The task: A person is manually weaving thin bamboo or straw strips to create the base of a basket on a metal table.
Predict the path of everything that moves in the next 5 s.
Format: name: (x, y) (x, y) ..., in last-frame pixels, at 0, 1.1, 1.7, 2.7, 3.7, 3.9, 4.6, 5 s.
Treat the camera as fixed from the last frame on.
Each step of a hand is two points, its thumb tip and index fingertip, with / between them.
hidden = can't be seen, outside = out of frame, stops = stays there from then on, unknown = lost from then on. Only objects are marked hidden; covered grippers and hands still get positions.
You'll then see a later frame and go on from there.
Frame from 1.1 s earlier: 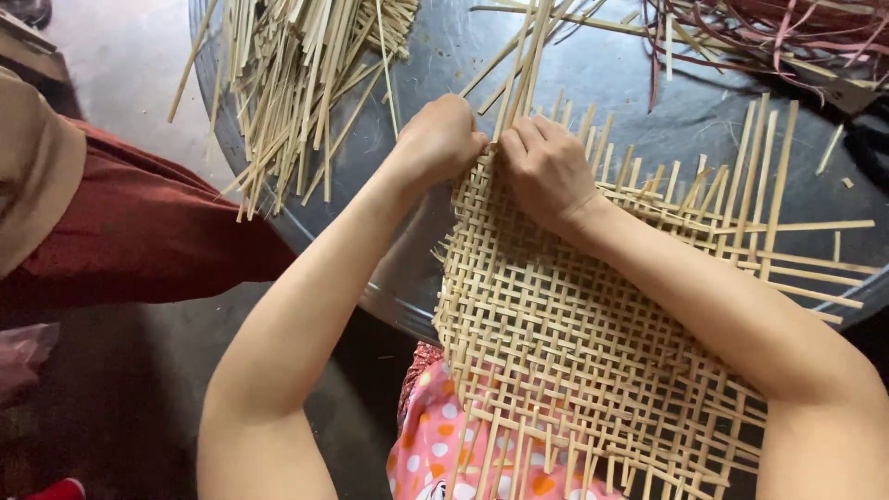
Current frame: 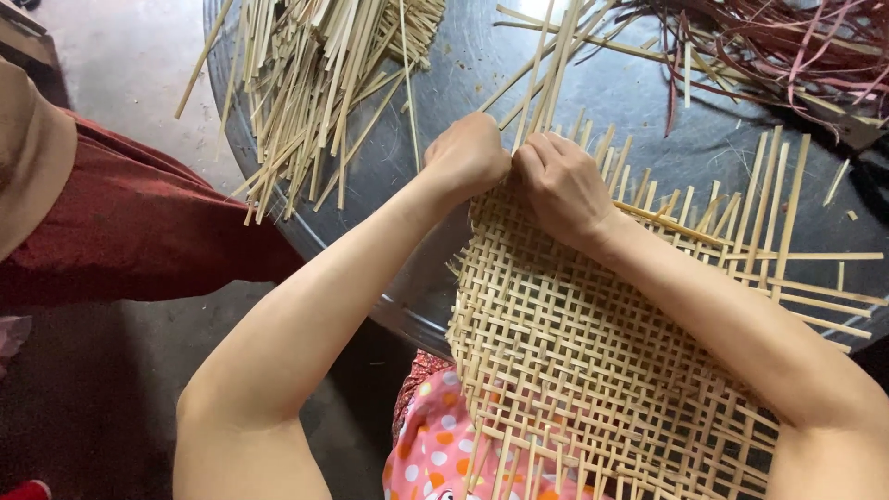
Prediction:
left hand: (502, 153)/(487, 164) (510, 147)/(490, 173) (506, 167)/(509, 155) (504, 188)/(505, 185) (523, 158)/(519, 160) (526, 164)/(520, 160) (529, 153)/(529, 154) (526, 165)/(530, 161)
right hand: (520, 164)/(528, 167) (549, 172)/(528, 171) (540, 178)/(539, 166) (544, 180)/(540, 180) (612, 122)/(597, 130) (577, 141)/(575, 129) (560, 127)/(559, 133) (565, 146)/(554, 137)

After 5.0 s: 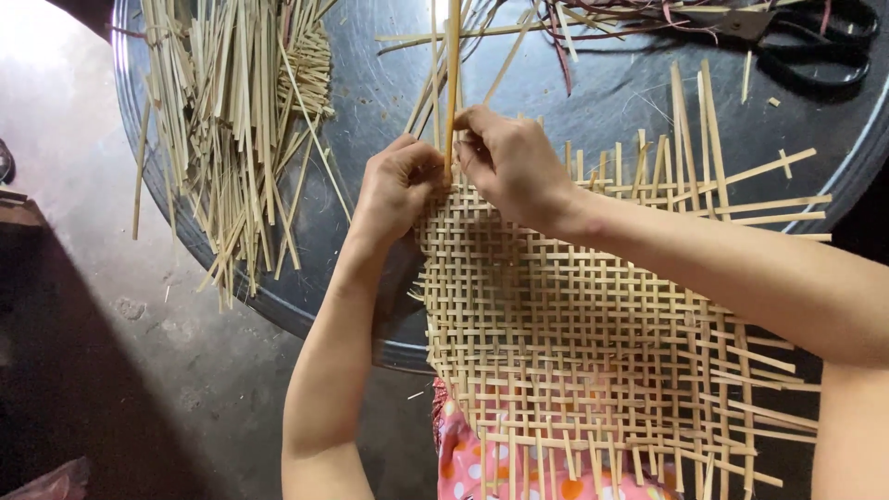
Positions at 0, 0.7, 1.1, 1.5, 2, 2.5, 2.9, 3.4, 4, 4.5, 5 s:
left hand: (445, 171)/(446, 166) (448, 158)/(459, 154) (459, 164)/(466, 164) (452, 163)/(453, 167) (453, 162)/(452, 165) (443, 158)/(451, 152) (452, 153)/(465, 146) (448, 146)/(460, 141) (445, 144)/(457, 136) (439, 169)/(460, 162) (459, 192)/(451, 170)
right hand: (460, 146)/(448, 141) (518, 156)/(526, 164) (470, 219)/(482, 219) (472, 115)/(468, 117) (435, 102)/(447, 106) (467, 162)/(470, 159) (459, 166)/(467, 172) (467, 169)/(442, 137) (456, 159)/(452, 149) (470, 144)/(464, 129) (467, 171)/(471, 158)

